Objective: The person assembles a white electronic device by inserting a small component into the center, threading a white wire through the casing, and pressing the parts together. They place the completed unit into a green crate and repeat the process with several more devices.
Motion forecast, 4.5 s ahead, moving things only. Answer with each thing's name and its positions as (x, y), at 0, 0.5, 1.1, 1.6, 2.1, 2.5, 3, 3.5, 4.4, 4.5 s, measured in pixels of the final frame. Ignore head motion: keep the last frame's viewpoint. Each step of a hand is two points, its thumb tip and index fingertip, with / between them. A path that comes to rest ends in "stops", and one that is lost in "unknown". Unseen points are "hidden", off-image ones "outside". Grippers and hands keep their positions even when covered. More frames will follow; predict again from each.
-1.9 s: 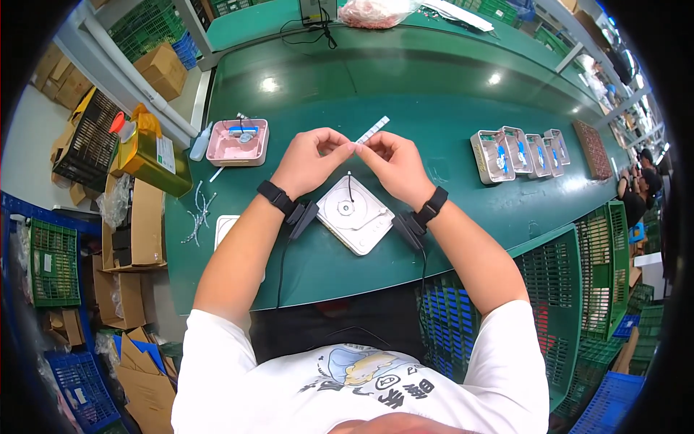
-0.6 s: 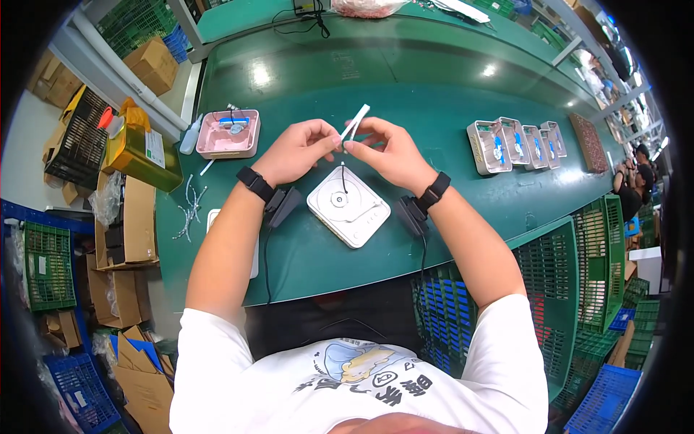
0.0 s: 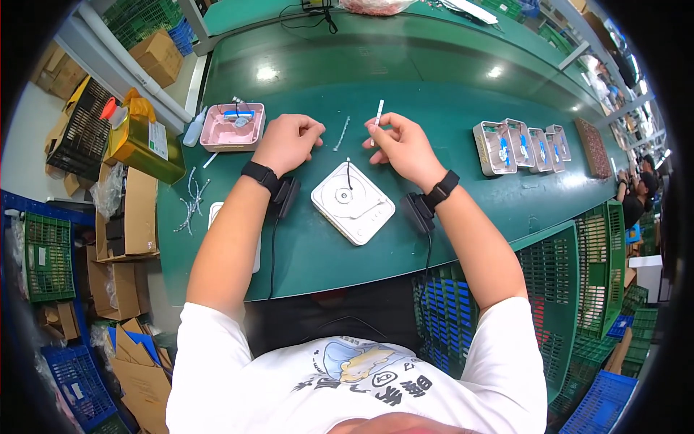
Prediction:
white LED strip: (377, 117) (377, 132) (382, 137) (377, 137) (381, 136) (381, 139) (382, 140) (378, 141) (386, 145) (385, 144)
left hand: (323, 132)/(319, 138) (359, 175)/(355, 175) (362, 173)/(358, 175) (363, 172)/(358, 174) (362, 171)/(361, 173) (360, 169)/(361, 172) (358, 167)/(356, 171) (358, 170)/(353, 177) stops
right hand: (370, 132)/(368, 133) (366, 147)/(361, 142) (366, 156)/(367, 148) (366, 159)/(364, 147) (369, 157)/(366, 148) (367, 156)/(370, 163) (366, 156)/(367, 164) (362, 159)/(363, 166) (368, 159)/(371, 170) (368, 159)/(370, 171)

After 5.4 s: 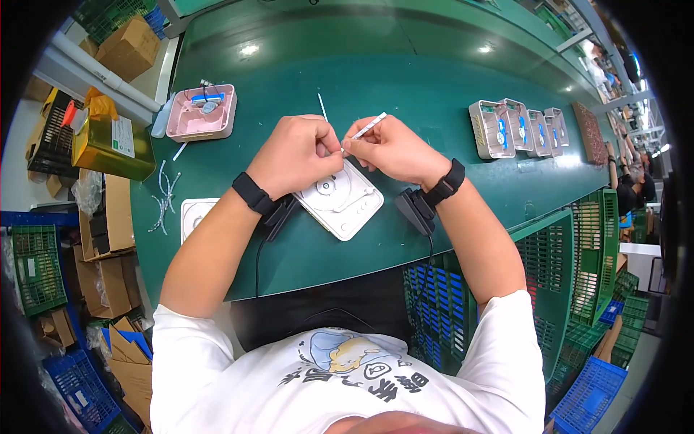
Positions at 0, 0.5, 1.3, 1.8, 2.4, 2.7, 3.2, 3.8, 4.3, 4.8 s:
white square device casing: (339, 199) (339, 199) (346, 169) stops
white LED strip: (367, 128) (367, 123) (375, 111) (379, 145) (377, 139) (374, 141) (364, 127) (350, 118) (334, 114) (338, 132)
left hand: (336, 160)/(326, 155) (335, 154)/(324, 149) (324, 137)/(332, 128) (321, 139)/(328, 130) (322, 140)/(330, 131) (321, 140)/(328, 131) (338, 139)/(339, 129) (353, 135)/(337, 135) (348, 133)/(333, 139) (339, 140)/(324, 132)
right hand: (342, 143)/(344, 153) (346, 143)/(348, 153) (354, 136)/(353, 133) (351, 150)/(360, 138) (355, 151)/(363, 137) (355, 151)/(361, 135) (351, 149)/(355, 131) (350, 148)/(354, 123) (343, 149)/(356, 123) (346, 150)/(347, 128)

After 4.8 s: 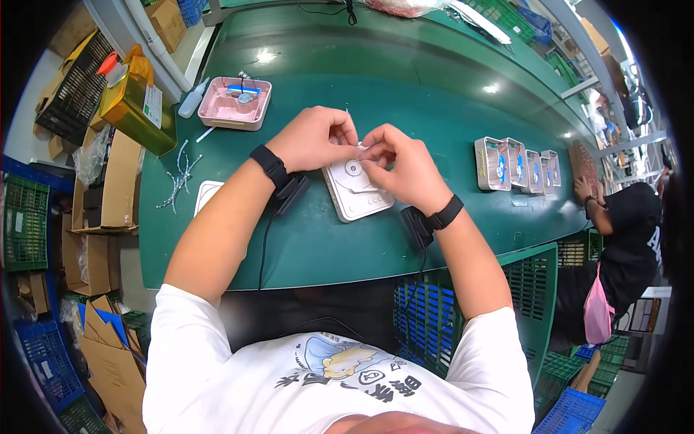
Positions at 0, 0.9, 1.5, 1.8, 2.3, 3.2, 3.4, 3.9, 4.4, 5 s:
white square device casing: (358, 183) (356, 182) (358, 182) (359, 185) (361, 185) (359, 185) (365, 186) (357, 183) (345, 179) (343, 179)
left hand: (361, 154)/(348, 145) (344, 159)/(343, 155) (347, 167)/(347, 161) (347, 170)/(347, 161) (351, 176)/(348, 162) (360, 177)/(345, 156) (361, 176)/(347, 155) (360, 168)/(353, 156) (347, 179)/(344, 172) (346, 176)/(345, 164)
right hand: (365, 164)/(369, 145) (371, 169)/(356, 163) (365, 181)/(373, 174) (374, 185)/(376, 175) (372, 180)/(373, 169) (374, 178)/(369, 167) (375, 178)/(371, 168) (370, 176)/(376, 164) (363, 174)/(380, 174) (365, 171)/(379, 177)

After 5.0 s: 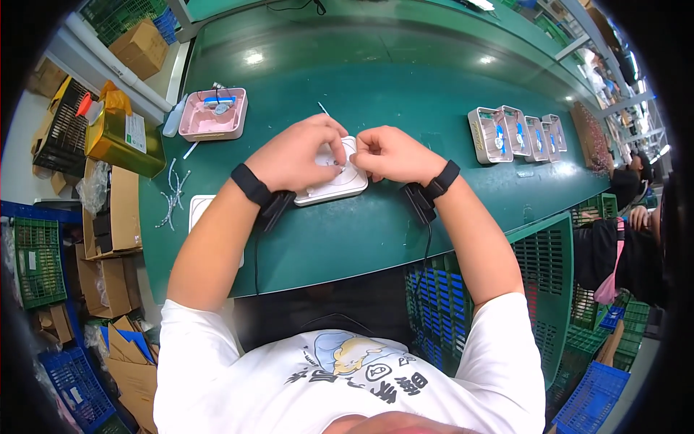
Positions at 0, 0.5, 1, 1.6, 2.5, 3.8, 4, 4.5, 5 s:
white square device casing: (330, 173) (333, 173) (328, 117) (410, 121) (397, 117) (473, 128) stops
white square device casing: (207, 218) (207, 218) (207, 218) (207, 218) (207, 218) (238, 221) (309, 191) (314, 180) (315, 179)
left hand: (334, 169)/(331, 157) (343, 179)/(351, 138) (324, 104)/(346, 101) (343, 110)/(346, 110) (325, 99)/(331, 101) (249, 257)/(231, 176) (306, 229)/(296, 142) (312, 220)/(300, 137) (313, 215)/(304, 142)
right hand: (355, 161)/(370, 165) (358, 146)/(367, 152) (360, 115)/(364, 91) (400, 98)/(426, 100) (418, 125)/(407, 104) (349, 145)/(343, 126) (323, 184)/(314, 150) (335, 224)/(316, 151) (336, 219)/(320, 149)

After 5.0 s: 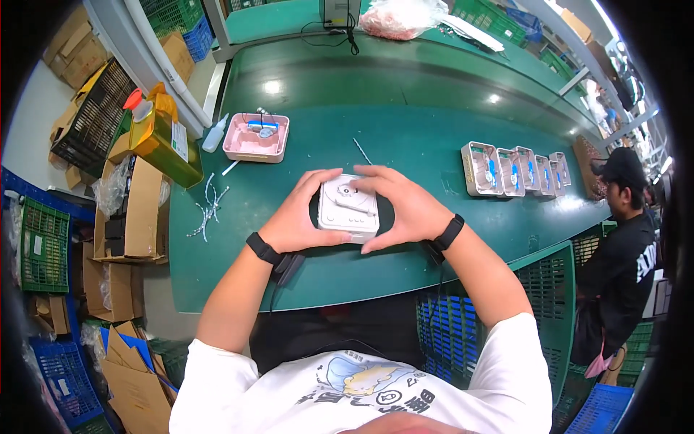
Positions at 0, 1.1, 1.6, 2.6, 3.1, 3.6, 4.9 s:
white square device casing: (349, 206) (445, 149) (461, 160) stops
white square device casing: hidden hidden (487, 321) (487, 321) (480, 312) (540, 305) (356, 207)
white square device casing: hidden hidden (496, 383) (474, 342) (466, 335) (531, 344) (345, 267)
left hand: (344, 239)/(339, 172) (339, 198)/(344, 194) (331, 203)/(336, 196) (315, 205)/(312, 196) (319, 211)/(316, 200) (334, 228)/(334, 210) (331, 292)/(348, 272)
right hand: (365, 244)/(355, 179) (434, 174)/(443, 158) (536, 286)/(540, 301) (464, 337)/(485, 330) (477, 317)/(481, 320) (533, 311)/(534, 313) (372, 211)/(369, 176)

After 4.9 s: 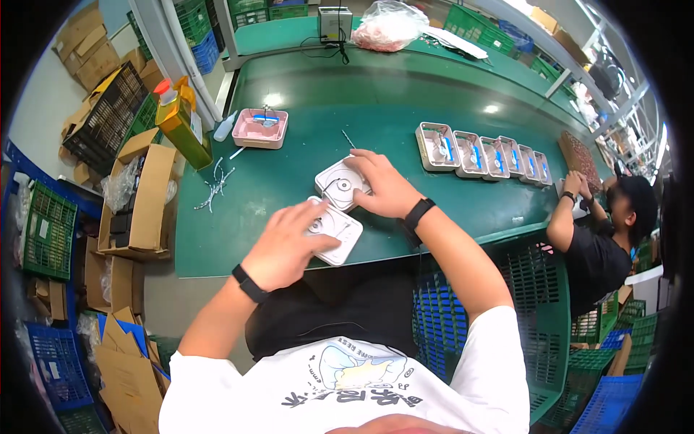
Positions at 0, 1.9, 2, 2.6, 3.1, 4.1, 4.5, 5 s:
white square device casing: (342, 183) (359, 206) (359, 206) (358, 202) (352, 201) (351, 203) stops
white square device casing: (331, 232) (280, 186) stops
white LED strip: hidden (378, 188) (378, 189) (390, 196) (378, 189) (371, 179) (344, 175) (328, 179)
left hand: (319, 262)/(334, 241) (344, 231)/(339, 186) (346, 233)/(340, 186) (356, 238)/(343, 178) (345, 237)/(341, 174) (343, 236)/(341, 176) (344, 229)/(340, 176) (324, 193)/(319, 178)
right hand: (357, 191)/(354, 161) (370, 197)/(368, 191) (370, 197)/(368, 191) (368, 196)/(372, 191) (357, 195)/(361, 187) (361, 193)/(365, 181) (353, 191)/(353, 178) (354, 192)/(346, 182)

